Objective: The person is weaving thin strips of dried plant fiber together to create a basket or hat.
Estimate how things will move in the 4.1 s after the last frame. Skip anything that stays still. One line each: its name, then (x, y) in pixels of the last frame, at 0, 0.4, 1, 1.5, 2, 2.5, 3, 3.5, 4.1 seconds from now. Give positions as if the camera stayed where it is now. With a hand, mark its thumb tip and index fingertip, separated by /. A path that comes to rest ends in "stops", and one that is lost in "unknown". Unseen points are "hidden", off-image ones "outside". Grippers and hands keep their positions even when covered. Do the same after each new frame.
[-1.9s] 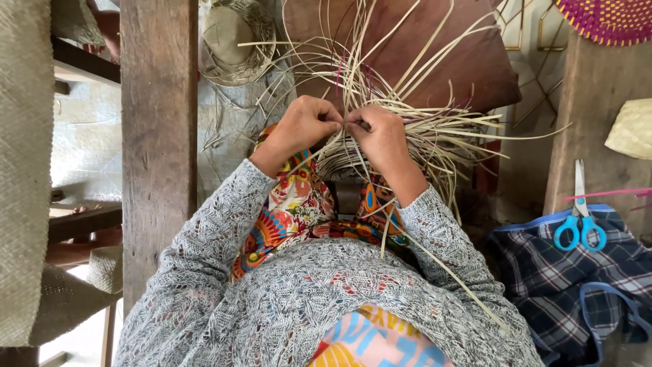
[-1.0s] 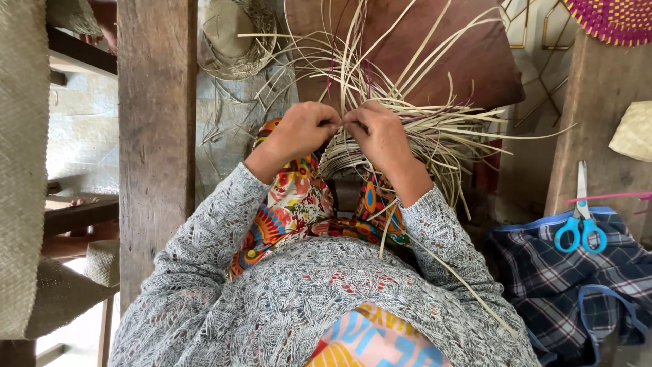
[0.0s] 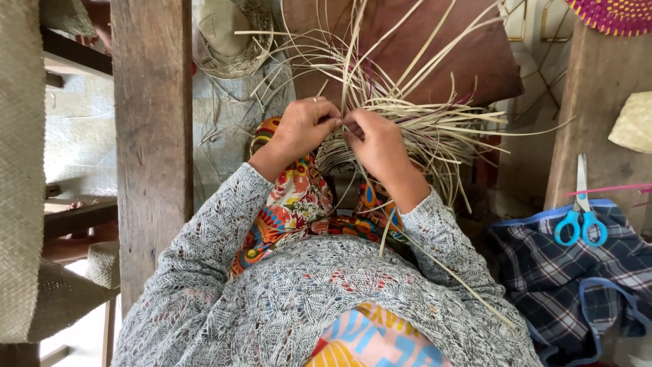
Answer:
left hand: (341, 123)/(339, 121) (340, 119)/(336, 119) (333, 108)/(327, 117) (342, 114)/(344, 110) stops
right hand: (342, 133)/(342, 124) (482, 129)/(481, 128) (460, 195)/(471, 199) (367, 148)/(365, 142) (350, 117)/(354, 115) (349, 116)/(347, 111) (344, 110)/(344, 105) (344, 99)/(346, 101) (346, 129)/(346, 131)

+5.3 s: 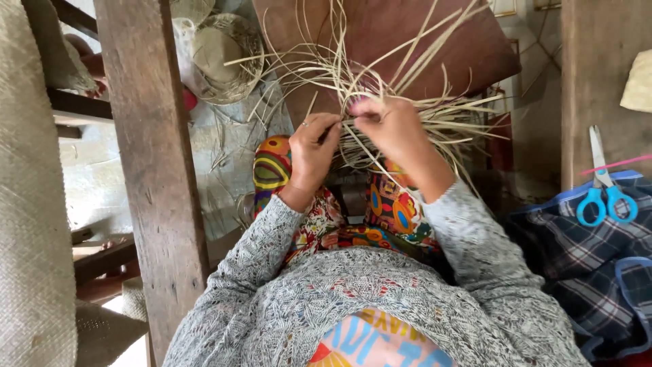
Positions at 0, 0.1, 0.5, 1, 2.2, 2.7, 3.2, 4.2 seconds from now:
left hand: (339, 124)/(340, 119) (339, 124)/(340, 119) (345, 122)/(344, 116) (342, 126)/(344, 122) (346, 115)/(345, 100) (349, 118)/(343, 117) (348, 123)/(348, 118) (351, 117)/(343, 107)
right hand: (352, 128)/(350, 116) (344, 117)/(350, 111) (349, 104)/(355, 102) (372, 114)/(374, 119) (357, 109)/(358, 112) (356, 93)/(359, 94) (353, 157)/(354, 154) (351, 110)/(343, 106)

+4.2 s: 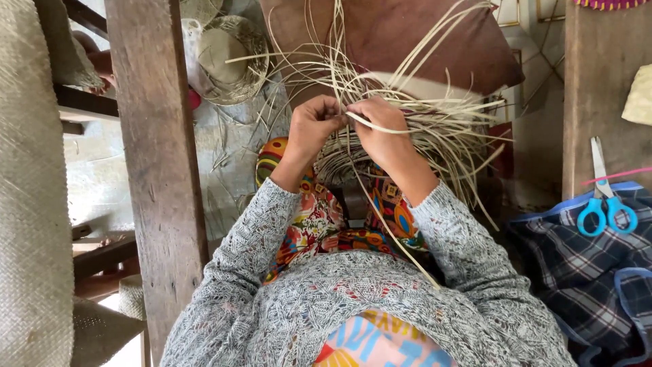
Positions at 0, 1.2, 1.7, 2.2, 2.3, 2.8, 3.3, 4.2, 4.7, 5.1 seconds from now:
left hand: (354, 121)/(347, 111) (338, 134)/(353, 127) (342, 119)/(337, 115) (342, 130)/(333, 124) (341, 131)/(334, 126) (338, 131)/(341, 131) (343, 142)/(345, 142) (344, 143)/(348, 141) (345, 139)/(348, 136) (343, 134)/(343, 133)
right hand: (355, 114)/(347, 110) (339, 120)/(337, 95) (377, 60)/(383, 27) (354, 131)/(357, 127) (346, 131)/(346, 128) (367, 67)/(367, 63) (349, 145)/(346, 151) (373, 131)/(368, 131) (355, 132)/(348, 115) (344, 129)/(344, 126)

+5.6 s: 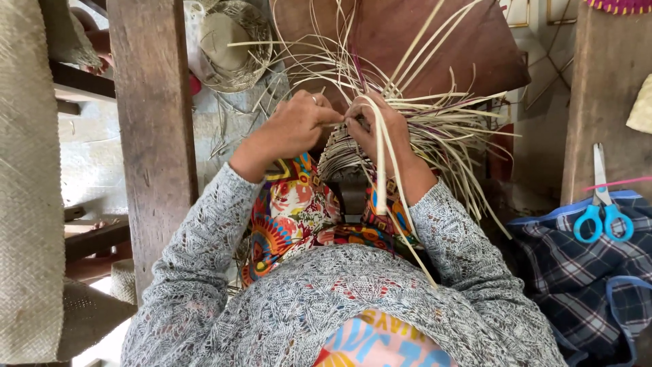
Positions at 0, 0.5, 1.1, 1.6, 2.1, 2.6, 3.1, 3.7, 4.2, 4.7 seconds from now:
left hand: (323, 119)/(335, 129) (342, 126)/(341, 123) (346, 121)/(344, 125) (342, 120)/(339, 122) (345, 123)/(345, 124) (347, 124)/(347, 120) (349, 122)/(347, 118) (346, 119)/(347, 116) (347, 115)/(350, 114) (348, 115)/(347, 110)
right hand: (343, 120)/(348, 115) (342, 115)/(349, 114) (342, 115)/(349, 115) (358, 135)/(359, 128) (355, 132)/(354, 129) (347, 114)/(345, 108) (343, 134)/(343, 136) (357, 124)/(353, 119) (351, 132)/(349, 135) (361, 119)/(359, 109)

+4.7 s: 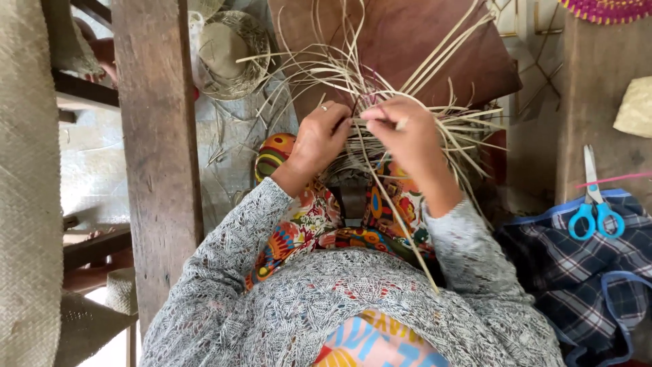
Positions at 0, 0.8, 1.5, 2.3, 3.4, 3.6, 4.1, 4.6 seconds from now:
right hand: (365, 124)/(363, 114) (369, 104)/(373, 105) (369, 130)/(368, 123) (368, 126)/(373, 121) (362, 133)/(369, 127) (372, 123)/(371, 123) (367, 122)/(369, 119) (366, 128)/(373, 124)

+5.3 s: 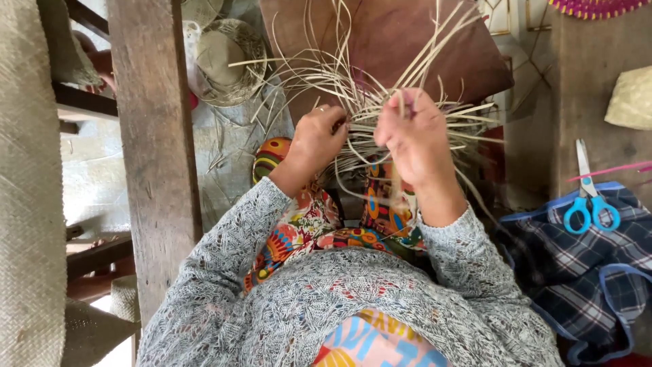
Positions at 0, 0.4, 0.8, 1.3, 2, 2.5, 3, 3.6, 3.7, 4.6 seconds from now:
left hand: (348, 126)/(342, 123) (346, 125)/(346, 124) (348, 126)/(340, 128) (348, 129)/(344, 126) (346, 122)/(344, 123) (346, 121)/(344, 116) (346, 113)/(343, 119) (332, 122)/(338, 114) (334, 122)/(335, 122) (333, 113)/(335, 119)
right hand: (379, 120)/(383, 112) (359, 125)/(358, 117) (355, 119)/(357, 120) (353, 143)/(350, 150) (361, 125)/(351, 121) (347, 119)/(344, 115) (283, 188)/(282, 197) (354, 122)/(347, 91) (351, 121)/(347, 93) (348, 122)/(339, 108)

